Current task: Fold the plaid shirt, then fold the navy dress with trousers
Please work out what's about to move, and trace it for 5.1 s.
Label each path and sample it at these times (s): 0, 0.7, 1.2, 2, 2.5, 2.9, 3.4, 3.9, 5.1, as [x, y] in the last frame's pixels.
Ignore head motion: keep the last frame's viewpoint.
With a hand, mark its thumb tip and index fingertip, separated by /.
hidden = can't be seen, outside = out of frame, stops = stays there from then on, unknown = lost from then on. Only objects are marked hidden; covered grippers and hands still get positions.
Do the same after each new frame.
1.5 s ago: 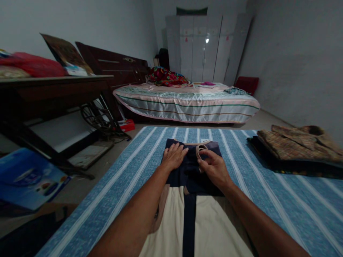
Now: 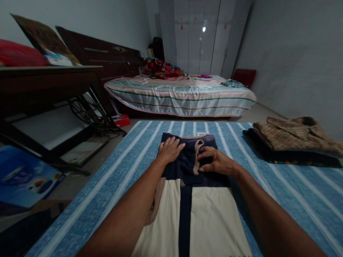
right hand: [200, 170]/[196, 161] [200, 172]/[193, 170] [197, 175]/[194, 169] [196, 175]/[196, 170] [197, 176]/[196, 170] [195, 177]/[195, 170] [192, 158]/[198, 166] [193, 157]/[192, 147] [196, 163]/[187, 157]

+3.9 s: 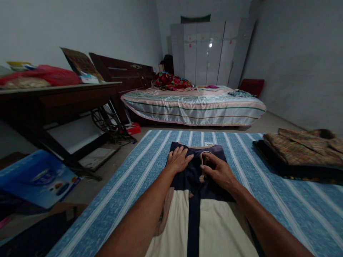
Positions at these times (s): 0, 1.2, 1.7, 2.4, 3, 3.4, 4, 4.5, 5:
right hand: [202, 166]/[201, 156] [205, 173]/[196, 166] [204, 171]/[195, 163] [194, 185]/[186, 171] [194, 193]/[194, 186] [208, 168]/[204, 168] [199, 169]/[195, 169] [217, 163]/[216, 166] [215, 159]/[216, 163]

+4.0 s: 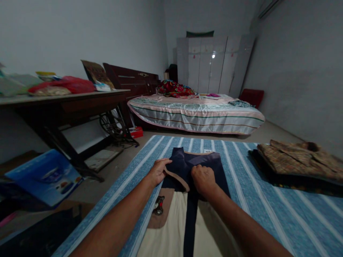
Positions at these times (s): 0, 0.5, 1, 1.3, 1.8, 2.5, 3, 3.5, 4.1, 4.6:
navy and cream garment with tan trim: [192, 202] [193, 201] [194, 201] [200, 201] stops
left hand: [173, 162]/[170, 161] [177, 162]/[174, 161] [188, 158]/[187, 160] [202, 155]/[200, 157] [202, 161]/[204, 159] [202, 159]/[204, 158] [202, 170]/[203, 169] [191, 186]/[192, 179] [188, 184]/[193, 186] [198, 185]/[197, 189]
right hand: [198, 173]/[195, 173] [214, 169]/[214, 171] [212, 165]/[213, 168] [236, 160]/[237, 159] [242, 160]/[243, 159] [248, 156]/[249, 155] [246, 157]/[247, 156] [242, 158]/[242, 158] [238, 159]/[238, 159] [235, 159]/[235, 158]

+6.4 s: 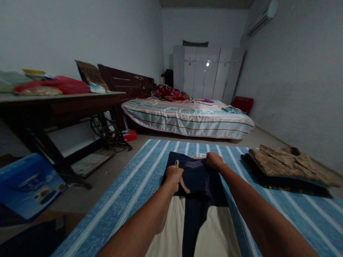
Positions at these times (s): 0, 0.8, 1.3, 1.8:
navy and cream garment with tan trim: [194, 204] [187, 203] [186, 204] [186, 208]
left hand: [184, 170]/[183, 170] [180, 156]/[180, 155] unknown
right hand: [206, 161]/[207, 158] [205, 155]/[207, 153] [205, 155]/[207, 155] [222, 168]/[219, 165]

